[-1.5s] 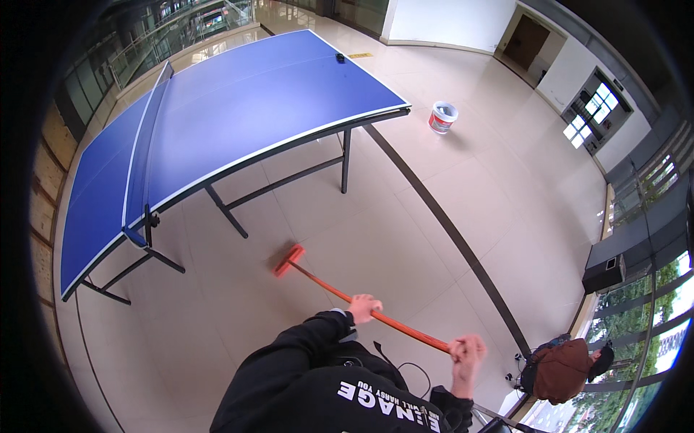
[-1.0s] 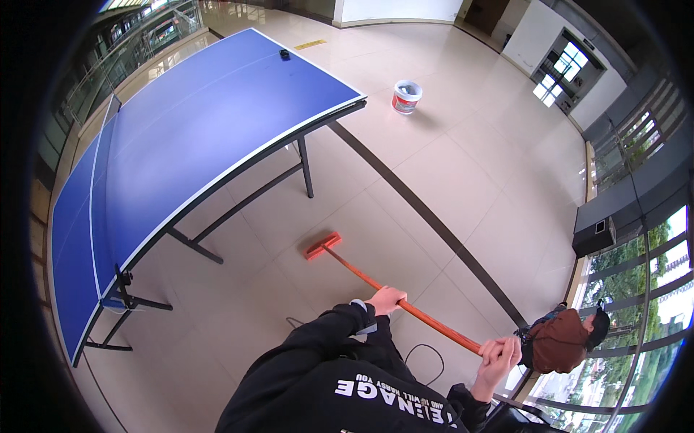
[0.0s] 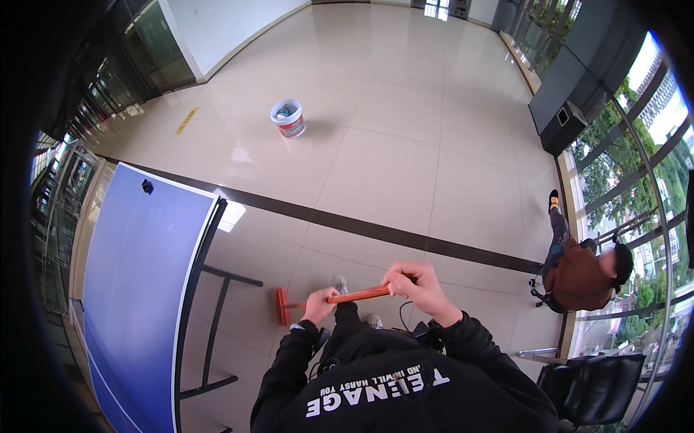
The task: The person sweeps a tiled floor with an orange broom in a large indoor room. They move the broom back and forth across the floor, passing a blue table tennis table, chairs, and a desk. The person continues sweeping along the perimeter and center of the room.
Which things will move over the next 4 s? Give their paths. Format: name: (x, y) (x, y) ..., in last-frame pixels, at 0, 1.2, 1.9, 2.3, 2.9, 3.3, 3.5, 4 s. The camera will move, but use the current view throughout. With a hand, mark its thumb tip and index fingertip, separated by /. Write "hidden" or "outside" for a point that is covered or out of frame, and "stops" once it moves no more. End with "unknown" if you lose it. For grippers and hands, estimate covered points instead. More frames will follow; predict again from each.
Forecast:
orange broom: (340, 299) (377, 144) (417, 113) (429, 102) (416, 76) (447, 64) (457, 66) (460, 64)
left hand: (335, 299)/(335, 297) (404, 180)/(406, 176) (404, 143)/(404, 142) (413, 127)/(416, 127) (401, 99)/(404, 98) (439, 84)/(442, 82) (448, 85)/(450, 82) (444, 84)/(447, 78)
right hand: (390, 276)/(391, 288) (475, 129)/(467, 137) (475, 81)/(469, 84) (476, 80)/(471, 82) (451, 56)/(447, 58) (472, 49)/(467, 50) (482, 54)/(477, 55) (486, 54)/(483, 56)

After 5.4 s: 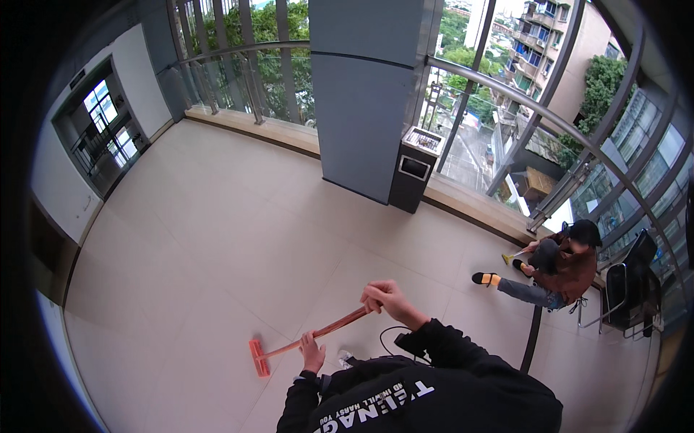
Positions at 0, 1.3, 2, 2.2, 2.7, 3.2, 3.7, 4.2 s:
orange broom: (320, 332) (286, 272) (320, 214) (311, 212) (270, 216) (298, 185) (299, 142) (320, 133)
left hand: (325, 346)/(315, 332) (292, 284)/(277, 271) (316, 216)/(314, 205) (307, 215)/(306, 205) (267, 218)/(264, 212) (293, 182)/(292, 183) (309, 129)/(308, 131) (323, 121)/(321, 124)
right hand: (367, 288)/(366, 301) (307, 191)/(310, 202) (354, 142)/(349, 151) (346, 132)/(341, 141) (290, 133)/(286, 141) (302, 94)/(301, 95) (330, 119)/(335, 115) (340, 137)/(342, 136)

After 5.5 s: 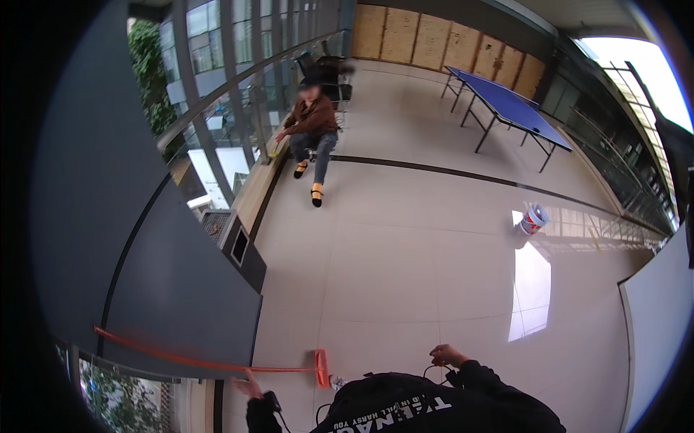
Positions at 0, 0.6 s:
left hand: (249, 369)/(234, 373) (380, 373)/(376, 368)
right hand: (431, 353)/(430, 355) (467, 380)/(463, 384)

